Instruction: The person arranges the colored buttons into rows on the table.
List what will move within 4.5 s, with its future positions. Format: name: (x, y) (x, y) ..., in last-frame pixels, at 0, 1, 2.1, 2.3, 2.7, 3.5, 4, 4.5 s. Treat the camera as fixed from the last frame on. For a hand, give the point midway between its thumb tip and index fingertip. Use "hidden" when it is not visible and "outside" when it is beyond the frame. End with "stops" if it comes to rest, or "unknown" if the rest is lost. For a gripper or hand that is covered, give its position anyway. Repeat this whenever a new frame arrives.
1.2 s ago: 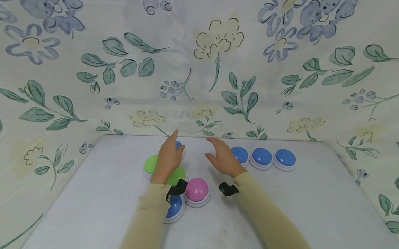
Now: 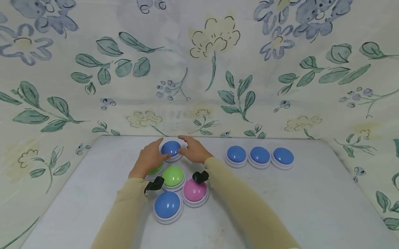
blue button with white base: (171, 151) (171, 150) (174, 143) (178, 144) (188, 146) (203, 150) (207, 152) (209, 153)
left hand: (157, 146) (159, 150) (163, 142) (166, 142) (175, 143) (189, 147) (194, 150) (195, 150)
right hand: (169, 142) (164, 147) (167, 141) (170, 141) (179, 144) (193, 148) (197, 151) (199, 151)

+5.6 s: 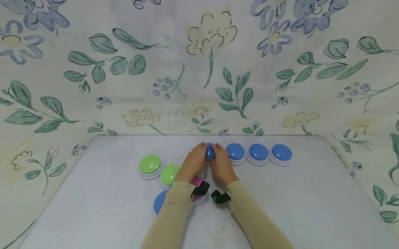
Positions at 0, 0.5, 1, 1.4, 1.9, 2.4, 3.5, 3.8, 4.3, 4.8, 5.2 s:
pink button with white base: (195, 190) (195, 190) (195, 190) (195, 190) (195, 190) (195, 190) (194, 189) (194, 190) (194, 190) (196, 188) (204, 188)
left hand: (197, 149) (200, 149) (198, 147) (193, 146) (176, 152) (171, 169) (181, 187) (179, 187) (180, 187) (183, 185) (190, 184)
right hand: (201, 150) (203, 150) (204, 147) (202, 148) (195, 158) (192, 170) (188, 186) (187, 186) (186, 186) (188, 185) (195, 184)

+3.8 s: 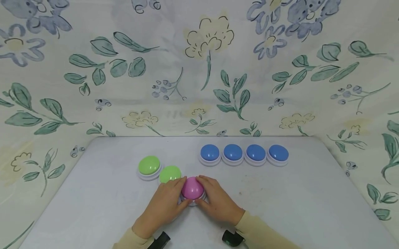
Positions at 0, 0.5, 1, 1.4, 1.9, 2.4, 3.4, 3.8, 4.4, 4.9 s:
pink button with white base: (193, 190) (193, 190) (195, 188) (202, 188) (215, 185) (228, 184) (255, 187) (264, 185) (276, 182) (283, 180)
left hand: (178, 187) (179, 187) (182, 185) (189, 184) (202, 181) (213, 181) (240, 181) (249, 180) (261, 178) (269, 175)
right hand: (186, 187) (185, 186) (187, 185) (194, 184) (207, 181) (218, 182) (244, 185) (253, 184) (266, 181) (273, 178)

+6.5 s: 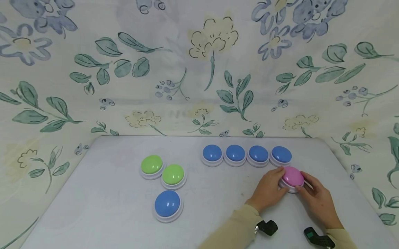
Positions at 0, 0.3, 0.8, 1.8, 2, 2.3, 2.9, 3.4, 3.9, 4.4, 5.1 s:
left hand: (275, 177) (275, 178) (275, 178) (265, 172) (256, 171) (247, 169) (220, 170) (188, 176) (157, 184) (150, 194) (155, 201)
right hand: (286, 176) (286, 176) (288, 175) (292, 173) (289, 172) (279, 173) (240, 176) (213, 183) (188, 189) (169, 196) (161, 202)

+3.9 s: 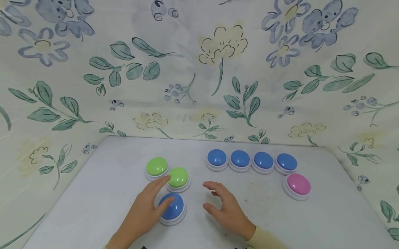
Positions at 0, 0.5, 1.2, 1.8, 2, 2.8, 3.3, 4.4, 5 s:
blue button with white base: (171, 208) (171, 208) (172, 207) (171, 208) (171, 208) (178, 204) (193, 202) (224, 198) (240, 193)
left hand: (163, 186) (155, 195) (160, 202) (160, 203) (161, 202) (168, 201) (181, 198) (211, 193) (228, 189)
right hand: (193, 192) (174, 198) (165, 204) (164, 203) (164, 202) (172, 199) (185, 198) (215, 194) (231, 190)

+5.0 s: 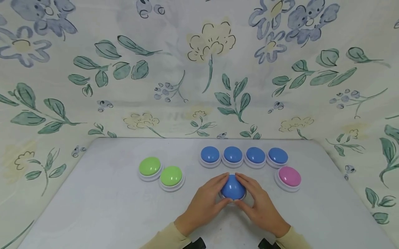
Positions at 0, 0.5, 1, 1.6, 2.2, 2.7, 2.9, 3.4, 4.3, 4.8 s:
blue button with white base: (233, 189) (248, 185) (256, 181) (263, 180) stops
left hand: (221, 186) (234, 181) (242, 178) (248, 176) (250, 175) (249, 175) (249, 175) (248, 175) (233, 166) (206, 162)
right hand: (224, 186) (238, 182) (246, 179) (252, 177) (254, 177) (254, 176) (255, 176) (256, 176) (247, 175) (222, 173)

